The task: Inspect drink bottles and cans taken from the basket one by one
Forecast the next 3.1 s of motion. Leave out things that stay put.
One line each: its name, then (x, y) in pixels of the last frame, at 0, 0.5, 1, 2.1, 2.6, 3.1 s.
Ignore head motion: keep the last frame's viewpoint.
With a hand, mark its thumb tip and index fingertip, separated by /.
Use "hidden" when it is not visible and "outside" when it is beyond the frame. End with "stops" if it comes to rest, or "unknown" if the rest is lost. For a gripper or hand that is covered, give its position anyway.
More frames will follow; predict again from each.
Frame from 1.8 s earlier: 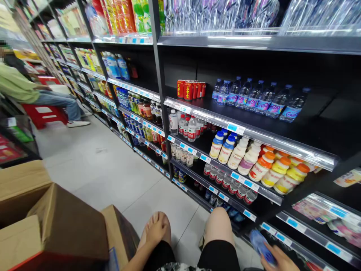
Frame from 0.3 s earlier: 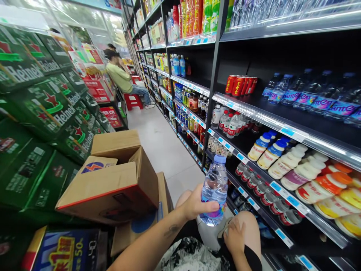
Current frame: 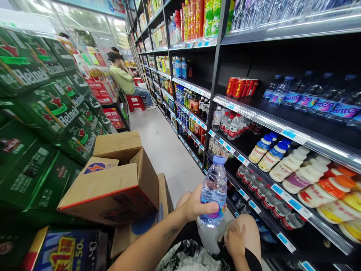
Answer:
small water bottle with blue cap: (214, 193) (210, 192) (207, 196) (208, 185) (216, 189) (207, 191)
left hand: (218, 210)/(224, 199) (212, 213)/(220, 194) (206, 222)/(218, 198) (200, 195)/(224, 190) (207, 200)/(230, 192) (198, 199)/(223, 191)

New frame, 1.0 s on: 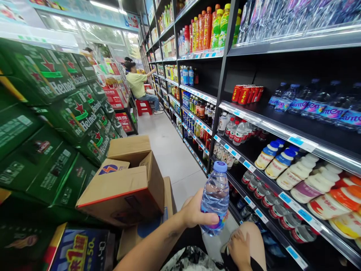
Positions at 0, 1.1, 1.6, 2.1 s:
small water bottle with blue cap: (215, 199) (217, 189) (225, 193) (216, 195)
left hand: (216, 225)/(226, 202) (210, 198)/(232, 195) (217, 203)/(238, 197) (208, 201)/(231, 196)

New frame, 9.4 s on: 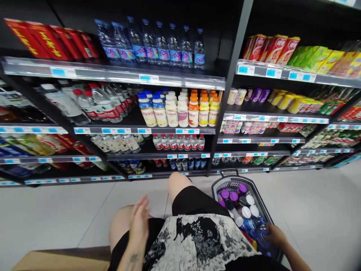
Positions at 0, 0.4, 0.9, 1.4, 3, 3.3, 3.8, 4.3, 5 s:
small water bottle with blue cap: (262, 235) (237, 205) (168, 221) (173, 209) (170, 207) (173, 203) (171, 204) (175, 202) (180, 206)
left hand: (146, 203)/(146, 196) (168, 206)/(176, 198) (155, 221)/(179, 212) (166, 224)/(180, 211) (163, 214)/(179, 213) (173, 215)/(175, 204) (168, 221)/(178, 212) (170, 213)/(180, 209) (181, 223)/(184, 206)
right hand: (265, 237)/(264, 233) (244, 210)/(243, 206) (170, 199)/(175, 194) unknown

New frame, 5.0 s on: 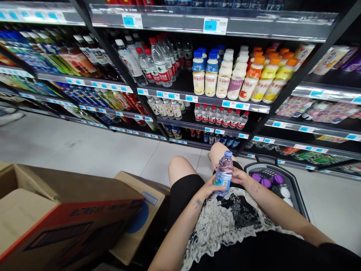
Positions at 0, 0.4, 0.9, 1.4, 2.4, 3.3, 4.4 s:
small water bottle with blue cap: (224, 174) (224, 173) (224, 175) (224, 174) (224, 174) (223, 173) (216, 169)
left hand: (226, 189)/(226, 175) (227, 186)/(226, 176) (230, 192)/(229, 182) (231, 192)/(231, 181) (231, 190)/(230, 178) (230, 185)/(227, 176) (209, 168)/(222, 171)
right hand: (233, 175)/(218, 167) (231, 174)/(223, 165) (229, 180)/(223, 168) (231, 180)/(223, 169) (230, 178)/(223, 168) (228, 174)/(222, 163) (229, 165)/(222, 162)

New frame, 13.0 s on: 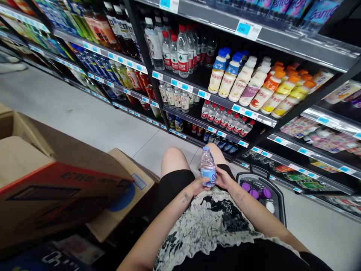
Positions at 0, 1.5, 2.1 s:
small water bottle with blue cap: (208, 168) (219, 175) (221, 178)
left hand: (210, 180)/(217, 178) (223, 195)/(221, 175) (225, 199)/(224, 177)

